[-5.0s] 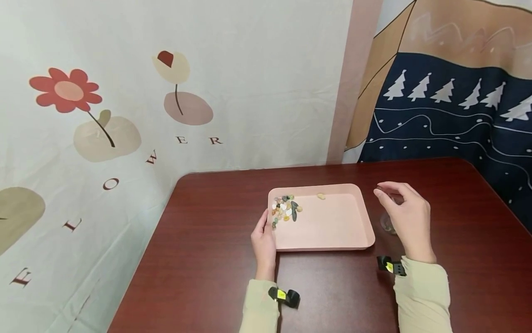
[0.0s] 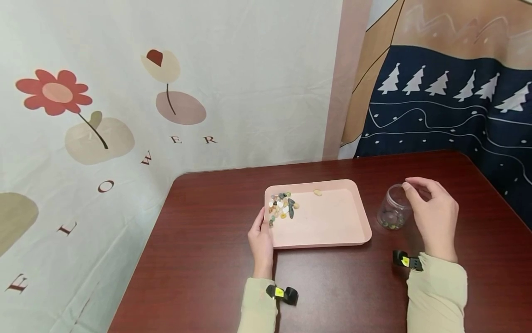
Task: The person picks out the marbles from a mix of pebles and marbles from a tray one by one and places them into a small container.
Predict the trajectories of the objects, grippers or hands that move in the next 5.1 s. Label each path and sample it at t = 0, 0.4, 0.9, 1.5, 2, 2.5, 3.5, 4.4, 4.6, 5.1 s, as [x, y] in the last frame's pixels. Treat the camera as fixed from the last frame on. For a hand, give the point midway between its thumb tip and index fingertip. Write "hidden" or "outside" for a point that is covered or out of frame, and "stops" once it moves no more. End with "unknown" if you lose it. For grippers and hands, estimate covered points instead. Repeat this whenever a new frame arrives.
right hand: [401, 181] [397, 178] [381, 178] [352, 184] [328, 191] [309, 192] [295, 187] [286, 189] [285, 190] [282, 195]

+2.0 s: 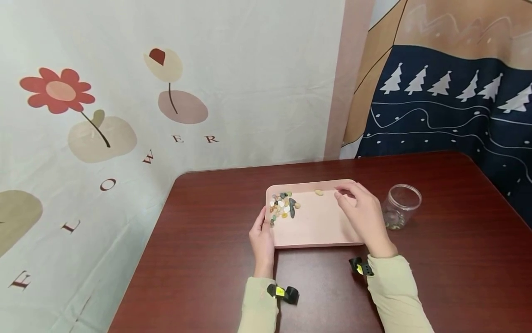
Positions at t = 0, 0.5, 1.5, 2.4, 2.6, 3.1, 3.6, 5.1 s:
right hand: [329, 190] [311, 192] [296, 186] [287, 188] [286, 189] [283, 194] [281, 196] [286, 201]

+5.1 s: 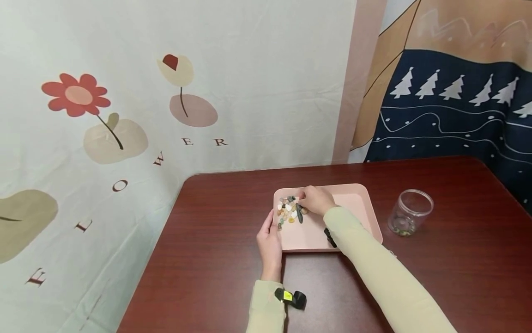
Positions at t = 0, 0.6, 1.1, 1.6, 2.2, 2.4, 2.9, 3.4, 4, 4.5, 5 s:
olive glass marble: [298, 198] [299, 197] [297, 195] [302, 196] [311, 198] [314, 199] [325, 201] [339, 199] [355, 194] [370, 190] [385, 188]
right hand: [294, 203] [293, 196] [290, 196] [295, 199] [303, 200] [307, 202] [317, 203] [331, 201] [348, 195] [363, 191] [379, 188]

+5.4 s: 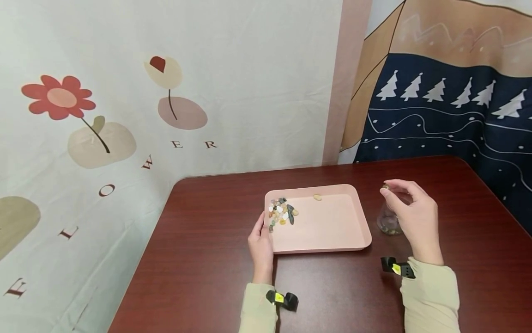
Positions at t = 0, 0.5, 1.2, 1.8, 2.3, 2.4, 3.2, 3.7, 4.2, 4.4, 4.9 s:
olive glass marble: [385, 187] [396, 187] [408, 186] [410, 188] [410, 189] [409, 189] [407, 191] [405, 191] [405, 191] hidden hidden
right hand: [379, 186] [391, 186] [403, 186] [406, 187] [405, 189] stops

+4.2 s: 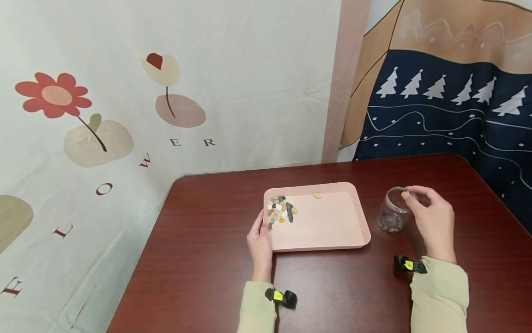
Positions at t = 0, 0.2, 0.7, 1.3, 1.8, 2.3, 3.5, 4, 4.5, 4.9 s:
right hand: [402, 190] [401, 190] [403, 189] [404, 183] [377, 184] [339, 192] [294, 203] [286, 207] [270, 217] [266, 221]

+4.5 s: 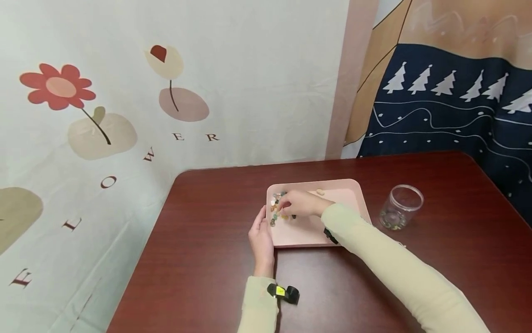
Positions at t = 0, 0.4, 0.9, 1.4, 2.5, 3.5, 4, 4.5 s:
right hand: [273, 213] [268, 218] [267, 220] [268, 221] [271, 241] [277, 244] [283, 228] [297, 216]

